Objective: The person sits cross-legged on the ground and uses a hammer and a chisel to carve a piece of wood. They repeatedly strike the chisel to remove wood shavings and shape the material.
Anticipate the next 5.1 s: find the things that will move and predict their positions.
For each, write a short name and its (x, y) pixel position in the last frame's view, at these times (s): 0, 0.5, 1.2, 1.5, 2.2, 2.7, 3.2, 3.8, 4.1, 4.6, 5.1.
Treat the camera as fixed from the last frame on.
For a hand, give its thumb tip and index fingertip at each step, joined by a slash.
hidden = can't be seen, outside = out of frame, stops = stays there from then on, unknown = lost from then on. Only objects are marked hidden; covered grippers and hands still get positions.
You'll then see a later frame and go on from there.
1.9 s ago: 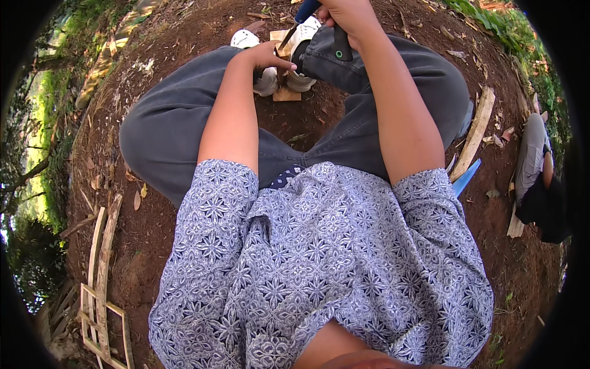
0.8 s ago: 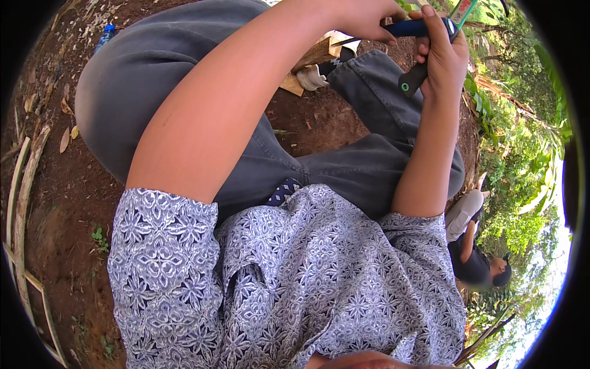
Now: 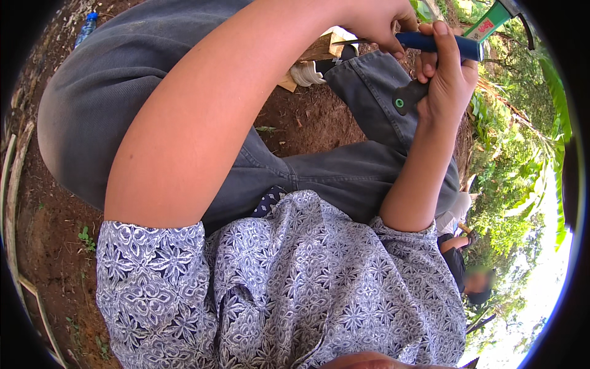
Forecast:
blue-handled chisel: (406, 40) (405, 40) (405, 39) (405, 40) (392, 32) (393, 33) (384, 24) (381, 24) (387, 29) (389, 43) (388, 51)
green and black claw hammer: (458, 48) (458, 49) (457, 49) (458, 50) (531, 164) (516, 168) (533, 164) (535, 159) (501, 127) (423, 85) (422, 78)
small carved wood piece: (319, 50) (319, 50) (319, 50) (319, 50) (319, 50) (319, 50) (319, 50) (319, 50) (319, 50) (311, 50) (307, 46)
left hand: (396, 58)/(400, 42) (391, 54)/(395, 40) (391, 52)/(394, 45) (389, 51)/(393, 44) (386, 50)/(386, 44) (386, 52)/(387, 43) (378, 45)/(384, 33) (380, 40)/(383, 30) (374, 42)/(383, 31) (321, 44)/(342, 15) (301, 52)/(311, 25)
right hand: (440, 27)/(438, 33) (440, 25)/(434, 32) (439, 25)/(430, 30) (439, 24)/(427, 31) (537, 168)/(525, 127) (503, 175)/(489, 150) (528, 181)/(515, 156) (525, 164)/(509, 148) (486, 121)/(471, 121) (434, 33)/(436, 40) (430, 59)/(424, 57)

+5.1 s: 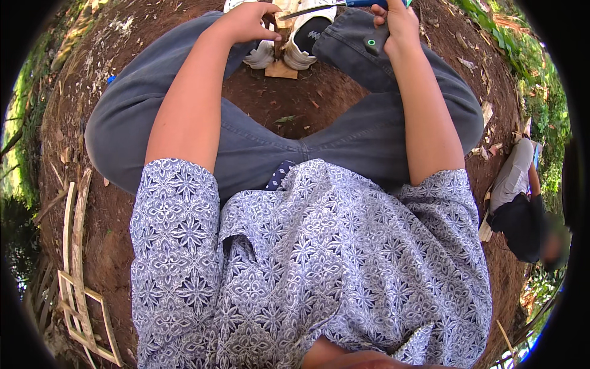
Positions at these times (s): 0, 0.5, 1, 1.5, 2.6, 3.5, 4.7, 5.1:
blue-handled chisel: (345, 4) (326, 4) (298, 6) (293, 6) outside outside outside outside
green and black claw hammer: (392, 11) (377, 16) (363, 16) (357, 13) hidden hidden outside outside
left hand: (276, 42)/(277, 17) outside outside outside (303, 1)/outside outside outside outside

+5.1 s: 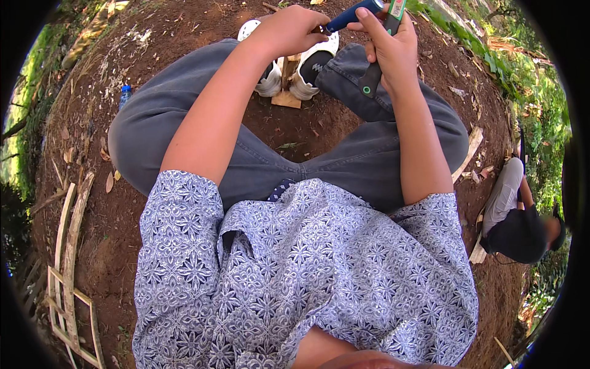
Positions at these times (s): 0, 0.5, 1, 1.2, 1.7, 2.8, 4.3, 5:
blue-handled chisel: (329, 28) (331, 28) (331, 27) (331, 28) (332, 27) (327, 24) (360, 38) (380, 64)
green and black claw hammer: (390, 26) (387, 33) (385, 35) (385, 36) (385, 35) (508, 69) (414, 66) (421, 100)
left hand: (323, 36)/(322, 25) (324, 38)/(322, 30) (323, 38)/(321, 31) (323, 38)/(321, 30) (322, 38)/(320, 31) (322, 35)/(323, 24) (348, 45)/(348, 35) (277, 68)/(274, 44)
right hand: (360, 6)/(372, 5) (362, 7)/(375, 7) (359, 9)/(375, 8) (358, 7)/(375, 7) (360, 7)/(375, 7) (489, 62)/(467, 49) (389, 30)/(401, 22) (446, 38)/(447, 27)

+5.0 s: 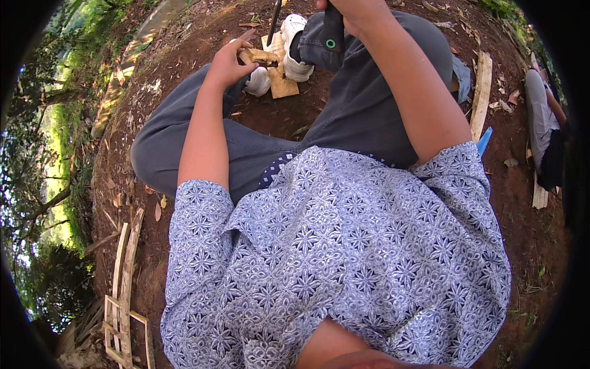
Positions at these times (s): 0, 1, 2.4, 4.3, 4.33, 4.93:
blue-handled chisel: (277, 7) outside (271, 56) (281, 62) stops
green and black claw hammer: (334, 11) outside (340, 29) (307, 30) (307, 32) (319, 44)
small carved wood piece: (260, 58) (282, 69) (279, 62) stops
left hand: (258, 65)/(248, 48) (277, 64)/(261, 68) (278, 61)/(271, 57) (288, 66)/(282, 60) stops
right hand: outside outside outside (301, 35)/(297, 26) (300, 38)/(296, 27) (306, 58)/(301, 32)

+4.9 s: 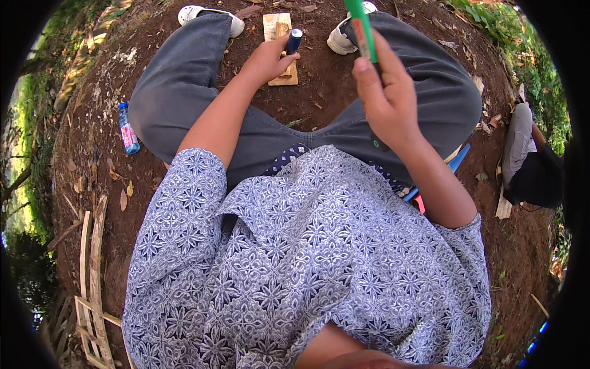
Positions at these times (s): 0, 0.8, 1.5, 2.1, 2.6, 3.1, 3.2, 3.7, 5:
blue-handled chisel: (290, 49) (292, 49) (267, 30) (268, 29) (271, 31) (279, 38) stops
green and black claw hammer: (369, 54) (355, 52) (324, 52) (310, 74) (328, 46) (323, 43) stops
left hand: (299, 55)/(292, 46) (299, 57)/(291, 48) (273, 32)/(264, 28) (276, 24)/(270, 21) (279, 33)/(273, 28) (287, 40)/(282, 34) stops
right hand: (352, 65)/(350, 33) (349, 66)/(344, 41) (316, 52)/(316, 56) (305, 78)/(312, 84) (320, 40)/(320, 49) (314, 41)/(316, 49) (315, 41)/(316, 49) (314, 42)/(316, 50) (313, 43)/(314, 53)

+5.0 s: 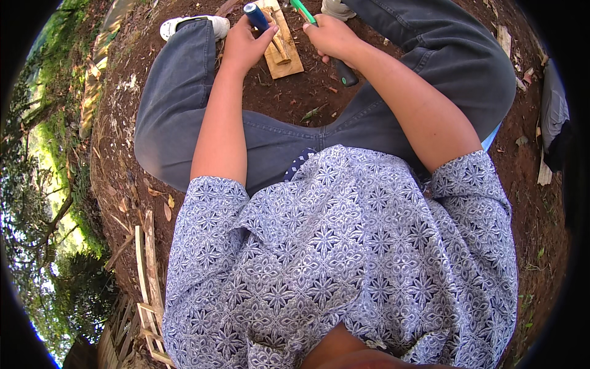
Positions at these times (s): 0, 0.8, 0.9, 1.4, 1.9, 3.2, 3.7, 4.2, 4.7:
blue-handled chisel: (265, 28) (281, 27) (272, 30) (284, 26) (281, 32) (266, 15) (249, 22) (264, 22) (268, 27)
green and black claw hammer: (315, 25) (342, 44) (365, 18) (331, 38) outside (319, 48) (319, 57) (323, 46) (319, 34)
left hand: (276, 29)/(267, 22) (294, 29)/(282, 20) (286, 33)/(274, 26) (296, 30)/(285, 22) (292, 38)/(286, 22) (272, 8)/outside (228, 5)/(225, 7) outside (262, 8)/(251, 1)
right hand: (304, 26)/(311, 35) (339, 58)/(332, 45) (355, 35)/(339, 16) (327, 50)/(324, 44) (273, 11)/(283, 6) (310, 53)/(321, 62) (310, 59)/(321, 70) (313, 48)/(321, 58) (309, 35)/(316, 42)

